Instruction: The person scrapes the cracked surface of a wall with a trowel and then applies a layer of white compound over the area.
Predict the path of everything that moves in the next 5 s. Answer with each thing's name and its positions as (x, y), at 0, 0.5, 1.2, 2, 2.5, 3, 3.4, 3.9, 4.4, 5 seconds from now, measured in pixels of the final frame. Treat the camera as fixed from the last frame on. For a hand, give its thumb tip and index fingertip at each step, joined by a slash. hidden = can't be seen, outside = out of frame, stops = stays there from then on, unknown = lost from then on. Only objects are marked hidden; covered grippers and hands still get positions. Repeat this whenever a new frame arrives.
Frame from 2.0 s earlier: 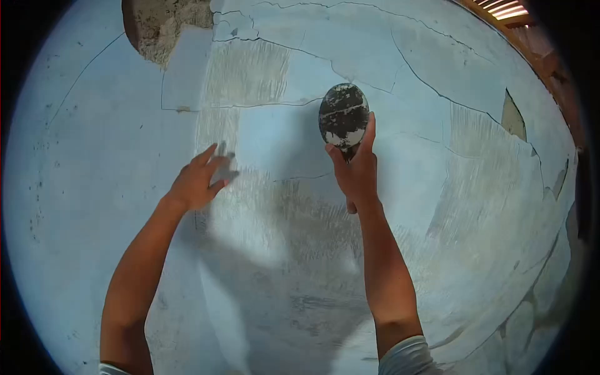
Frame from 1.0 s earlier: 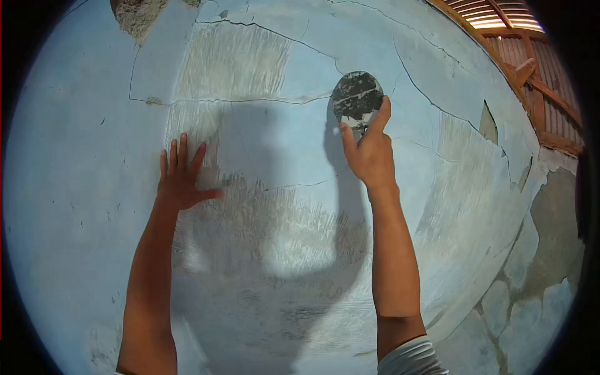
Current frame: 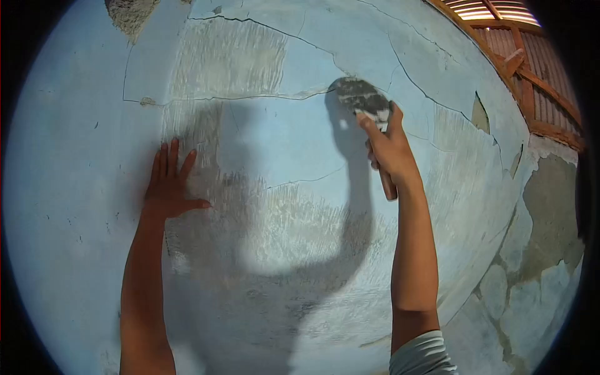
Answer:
oval-bladed trowel with wooden handle: (371, 109) (371, 107) (330, 177) (369, 161) (374, 106) (366, 100) (373, 105) (364, 99) (369, 105) (359, 88)
right hand: (360, 119)/(392, 110) (368, 121)/(392, 103) (336, 205)/(319, 185) (373, 157)/(404, 133) (378, 106)/(395, 90) (371, 101)/(389, 86) (378, 105)/(394, 88) (368, 100)/(385, 85) (370, 104)/(389, 87) (364, 89)/(378, 74)

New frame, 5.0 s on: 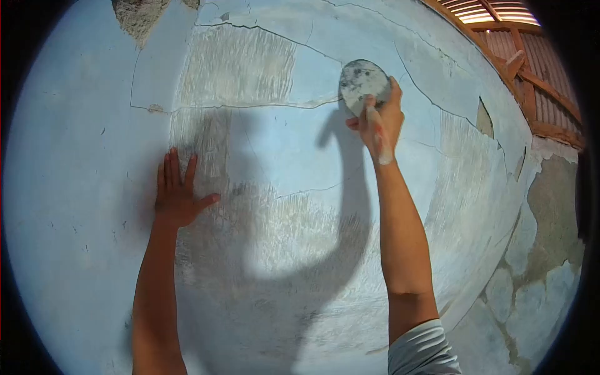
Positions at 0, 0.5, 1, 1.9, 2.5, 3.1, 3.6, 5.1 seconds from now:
oval-bladed trowel with wooden handle: (368, 97) (377, 111) (362, 99) (352, 85) (345, 83) (366, 87) (331, 74) (345, 70)
right hand: (374, 99)/(387, 83) (382, 109)/(396, 93) (368, 99)/(389, 85) (357, 82)/(377, 69) (349, 76)/(370, 62) (365, 83)/(383, 75) (337, 72)/(358, 57) (341, 70)/(342, 73)

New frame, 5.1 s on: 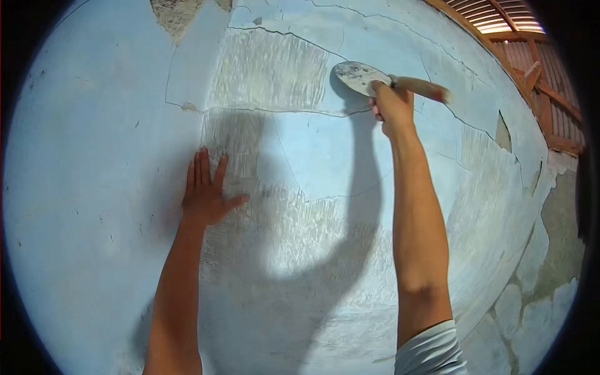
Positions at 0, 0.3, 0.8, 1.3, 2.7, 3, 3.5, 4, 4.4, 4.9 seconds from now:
oval-bladed trowel with wooden handle: (377, 82) (371, 85) (362, 94) (407, 101) (353, 86) (370, 77) (371, 97) (357, 102) (354, 81) (345, 73)
right hand: (373, 82)/(373, 84) (367, 86)/(368, 87) (361, 93)/(364, 94) (409, 99)/(427, 87) (366, 98)/(341, 75) (375, 81)/(369, 57) (370, 94)/(370, 92) (356, 99)/(349, 96) (368, 62)/(349, 81) (356, 58)/(342, 75)

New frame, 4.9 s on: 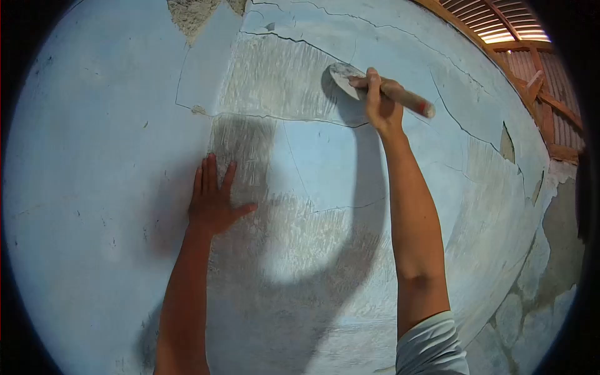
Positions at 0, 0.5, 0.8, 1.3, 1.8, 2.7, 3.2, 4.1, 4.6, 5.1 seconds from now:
oval-bladed trowel with wooden handle: (359, 83) (360, 95) (357, 95) (355, 81) (362, 96) (377, 100) (366, 86) (370, 92) (396, 127) (404, 143)
right hand: (371, 69)/(356, 86) (372, 79)/(355, 93) (368, 79)/(351, 92) (366, 67)/(351, 84) (375, 84)/(358, 96) (392, 85)/(372, 97) (377, 74)/(364, 89) (381, 80)/(365, 92) (412, 117)/(394, 130) (423, 138)/(401, 141)

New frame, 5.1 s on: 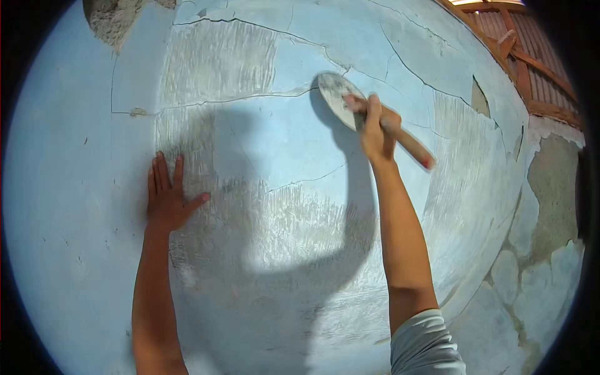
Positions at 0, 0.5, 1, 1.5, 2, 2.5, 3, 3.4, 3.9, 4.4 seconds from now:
oval-bladed trowel with wooden handle: (352, 103) (350, 104) (349, 88) (356, 94) (357, 100) (342, 80) (353, 101) (351, 98) (342, 78) (350, 103)
right hand: (372, 94)/(350, 102) (366, 88)/(348, 106) (361, 74)/(348, 91) (366, 80)/(354, 96) (364, 88)/(352, 103) (350, 71)/(348, 91) (353, 87)/(358, 107) (350, 85)/(355, 107) (339, 70)/(349, 89) (351, 92)/(352, 110)

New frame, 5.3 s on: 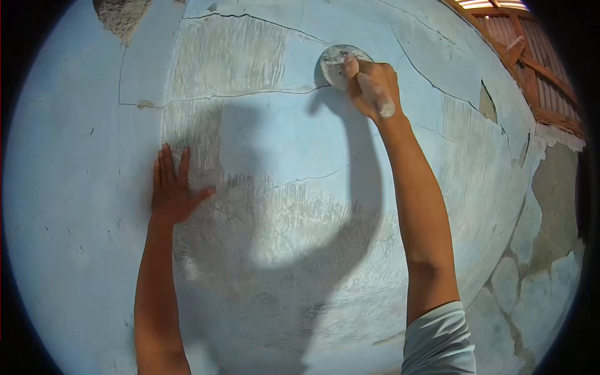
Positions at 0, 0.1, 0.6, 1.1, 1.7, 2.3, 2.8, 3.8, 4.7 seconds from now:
oval-bladed trowel with wooden handle: (352, 70) (360, 96) (362, 87) (353, 88) (352, 88) (344, 72) (351, 93) (351, 102) (349, 93)
right hand: (349, 60)/(359, 85) (360, 89)/(368, 114) (359, 76)/(363, 95) (348, 83)/(355, 100) (348, 80)/(355, 98) (340, 63)/(348, 82) (345, 89)/(354, 107) (347, 93)/(349, 106) (350, 84)/(351, 101)

